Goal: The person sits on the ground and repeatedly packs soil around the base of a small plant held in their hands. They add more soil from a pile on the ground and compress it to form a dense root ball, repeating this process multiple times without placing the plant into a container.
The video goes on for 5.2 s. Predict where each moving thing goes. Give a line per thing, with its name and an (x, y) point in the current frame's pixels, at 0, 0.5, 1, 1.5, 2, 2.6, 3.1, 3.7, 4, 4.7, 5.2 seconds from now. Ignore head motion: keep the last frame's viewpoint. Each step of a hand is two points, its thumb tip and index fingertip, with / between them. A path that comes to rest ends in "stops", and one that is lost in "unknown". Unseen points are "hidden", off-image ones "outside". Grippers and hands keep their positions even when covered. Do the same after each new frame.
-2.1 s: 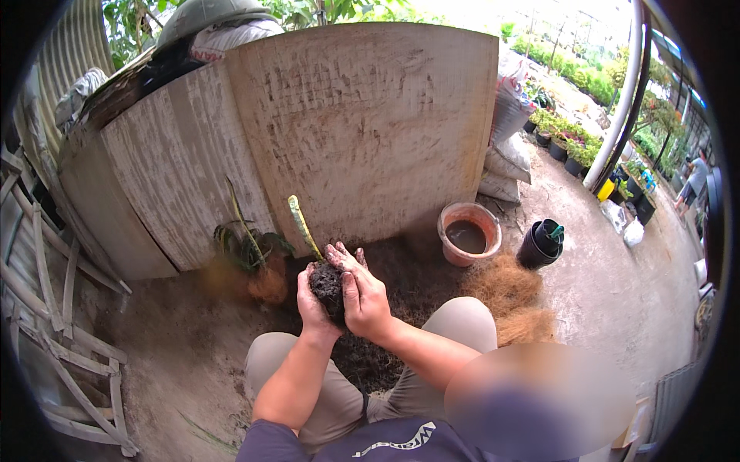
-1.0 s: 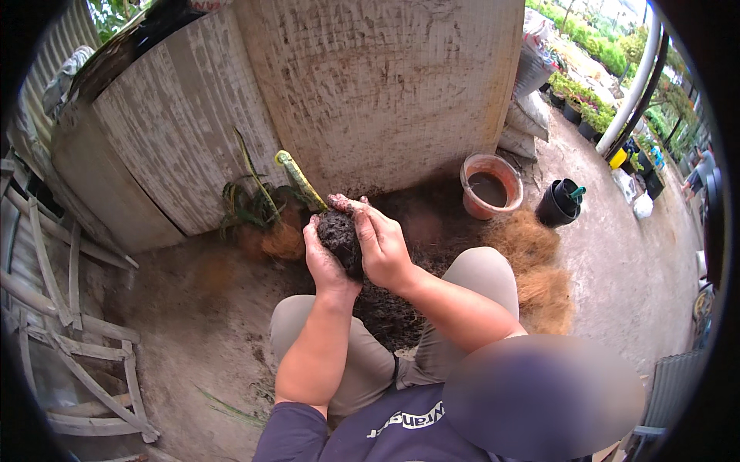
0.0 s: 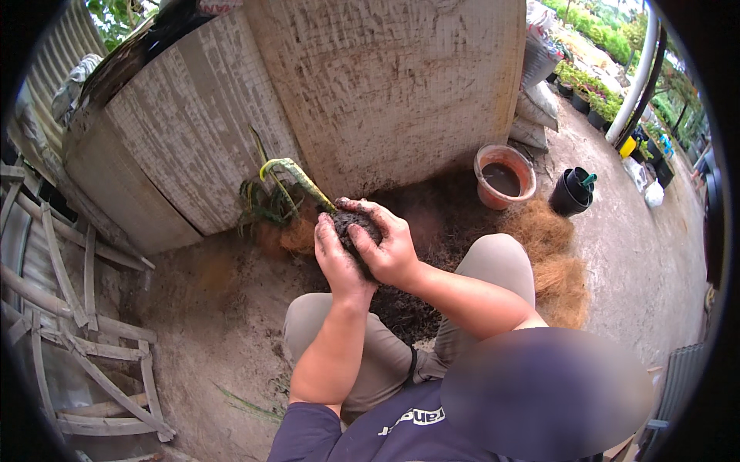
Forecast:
snake plant with soil root ball: (353, 232) (324, 250) (296, 265) (315, 252) (322, 247) (321, 247) (348, 227) (385, 208) (392, 209) (402, 203) (402, 206)
handful of dark soil: hidden hidden hidden hidden hidden hidden (390, 215) (417, 202) (416, 194) (409, 177) hidden
left hand: (320, 221)/(343, 206) (284, 231)/(309, 220) (258, 252)/(282, 228) (281, 234)/(306, 220) (287, 227)/(312, 215) (287, 225)/(314, 211) (311, 204)/(337, 194) (349, 187)/(369, 178) (361, 189)/(372, 183) (378, 192)/(381, 180) (367, 198)/(383, 189)
right hand: (352, 230)/(349, 206) (389, 146)/(368, 154) (398, 255)/(404, 253) (385, 260)/(393, 251) (381, 271)/(390, 267) (388, 250)/(393, 249) (394, 194)/(388, 200) (418, 181)/(414, 184) (420, 176)/(415, 177) (418, 176)/(407, 169) (424, 186)/(408, 177)

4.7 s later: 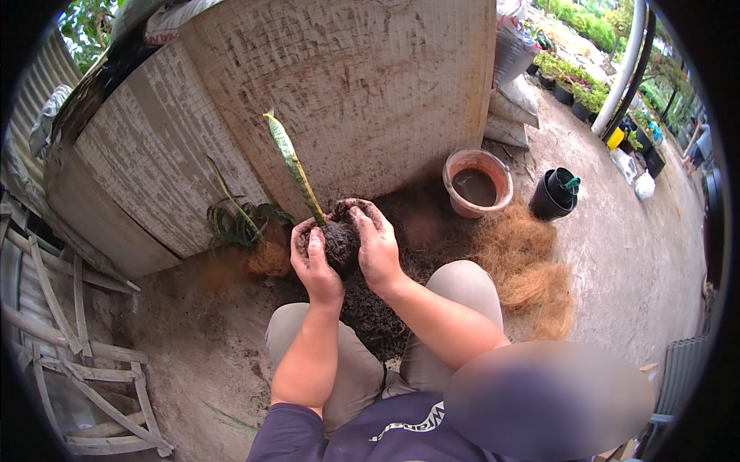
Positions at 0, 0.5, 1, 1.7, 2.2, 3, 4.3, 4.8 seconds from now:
snake plant with soil root ball: (338, 244) (335, 250) (339, 241) (328, 239) (318, 240) (316, 237) (327, 245) (302, 269)
left hand: (310, 234)/(316, 220) (295, 246)/(315, 232) (308, 233)/(317, 227) (306, 239)/(307, 223) (284, 232)/(309, 223) (272, 228)/(301, 212) (298, 227)/(317, 218) (280, 253)/(296, 243)
right hand: (355, 212)/(342, 205) (358, 226)/(342, 216) (357, 221)/(339, 218) (349, 214)/(331, 213) (337, 234)/(333, 212) (344, 207)/(343, 208) (350, 234)/(335, 210) (307, 264)/(302, 240)

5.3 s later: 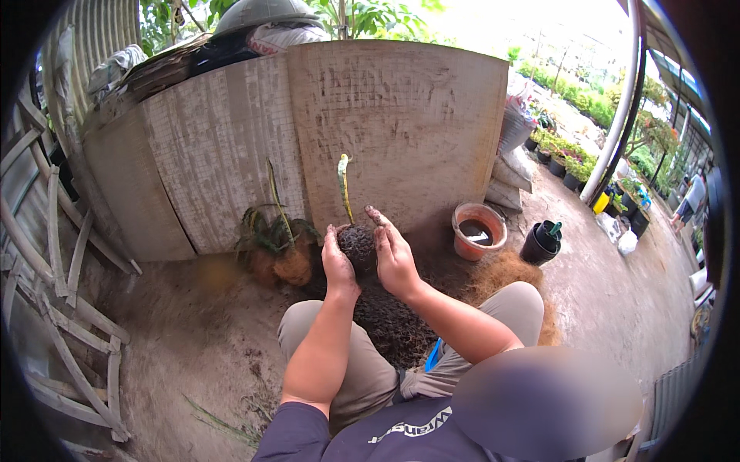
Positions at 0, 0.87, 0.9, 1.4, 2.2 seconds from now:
snake plant with soil root ball: (357, 245) (386, 239) (390, 235) (398, 231) (427, 218)
left hand: (331, 230)/(351, 227) (356, 224)/(387, 223) (356, 221)/(387, 221) (361, 213)/(372, 224) (322, 184)/(317, 180)
right hand: (377, 231)/(371, 213) (403, 228)/(399, 219) (404, 226)/(399, 218) (418, 215)/(401, 213) (440, 209)/(426, 202)

